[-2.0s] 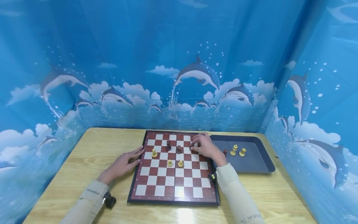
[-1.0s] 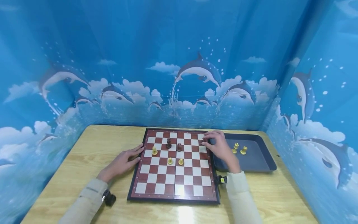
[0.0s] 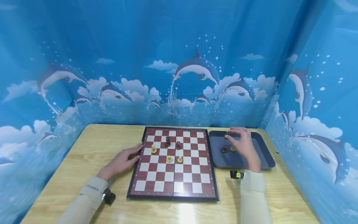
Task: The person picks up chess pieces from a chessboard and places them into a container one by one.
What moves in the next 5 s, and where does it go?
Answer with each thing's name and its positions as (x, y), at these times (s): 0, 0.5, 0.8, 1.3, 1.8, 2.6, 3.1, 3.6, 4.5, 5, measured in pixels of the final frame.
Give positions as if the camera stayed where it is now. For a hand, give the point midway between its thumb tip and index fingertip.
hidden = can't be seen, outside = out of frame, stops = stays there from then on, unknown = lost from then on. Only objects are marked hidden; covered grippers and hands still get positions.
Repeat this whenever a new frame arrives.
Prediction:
dark brown chess piece: (229, 133) (238, 134) (240, 135) (241, 138) (241, 139) (240, 139) (232, 140) stops
right hand: (226, 135) (235, 135) (238, 136) (240, 138) (240, 139) (239, 139) (240, 138) (234, 134) (192, 146) (179, 157)

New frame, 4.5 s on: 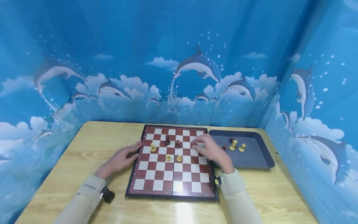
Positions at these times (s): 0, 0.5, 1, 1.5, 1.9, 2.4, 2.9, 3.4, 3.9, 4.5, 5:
cream chess pawn: (180, 159) (180, 159) (180, 158) (184, 148) (194, 143) (206, 138) (218, 137) (228, 137) (228, 140) (227, 145) (227, 145)
right hand: (192, 145) (178, 156) (178, 159) (183, 148) (193, 142) (205, 138) (218, 136) (227, 136) (228, 138) (229, 140) (223, 138)

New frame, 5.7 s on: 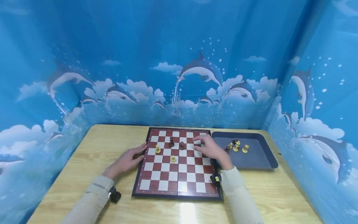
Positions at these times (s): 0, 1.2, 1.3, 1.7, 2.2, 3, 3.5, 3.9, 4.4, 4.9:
dark brown chess pawn: (182, 146) (179, 143) (179, 140) (184, 137) (202, 143) (231, 142) (241, 145) (242, 149) stops
right hand: (192, 143) (176, 143) (177, 139) (183, 136) (201, 141) (230, 140) (240, 144) (242, 147) (242, 148) (242, 142)

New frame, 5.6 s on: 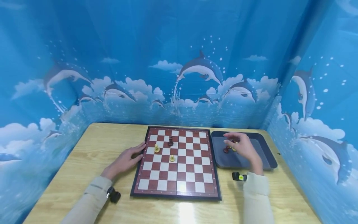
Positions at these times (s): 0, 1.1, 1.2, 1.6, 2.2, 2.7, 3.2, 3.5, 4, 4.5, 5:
cream chess pawn: (172, 159) (172, 159) (172, 159) (172, 159) (172, 158) (177, 155) (194, 150) (208, 145) (230, 139) (249, 140) (258, 143)
right hand: (224, 138) (181, 149) (178, 151) (171, 156) (170, 158) (176, 154) (193, 149) (207, 143) (229, 139) (250, 139) (258, 142)

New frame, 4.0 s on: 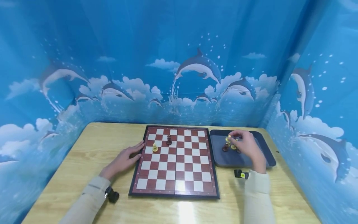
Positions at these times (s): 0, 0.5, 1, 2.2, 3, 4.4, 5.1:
cream chess pawn: (228, 138) (247, 138) (256, 142) (251, 146) (243, 138) stops
right hand: (228, 138) (248, 138) (257, 140) (252, 146) (252, 143) (168, 139) (167, 140)

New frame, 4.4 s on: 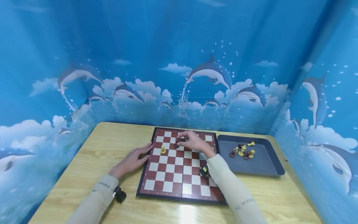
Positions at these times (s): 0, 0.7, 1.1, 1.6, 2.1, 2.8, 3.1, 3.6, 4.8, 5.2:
dark brown chess rook: (177, 144) (177, 144) (178, 137) (190, 138) (209, 139) (222, 142) (228, 144) (238, 145) (244, 151) (244, 151)
right hand: (176, 141) (175, 143) (177, 134) (189, 137) (207, 138) (220, 142) (227, 142) (237, 142) (245, 149) (245, 151)

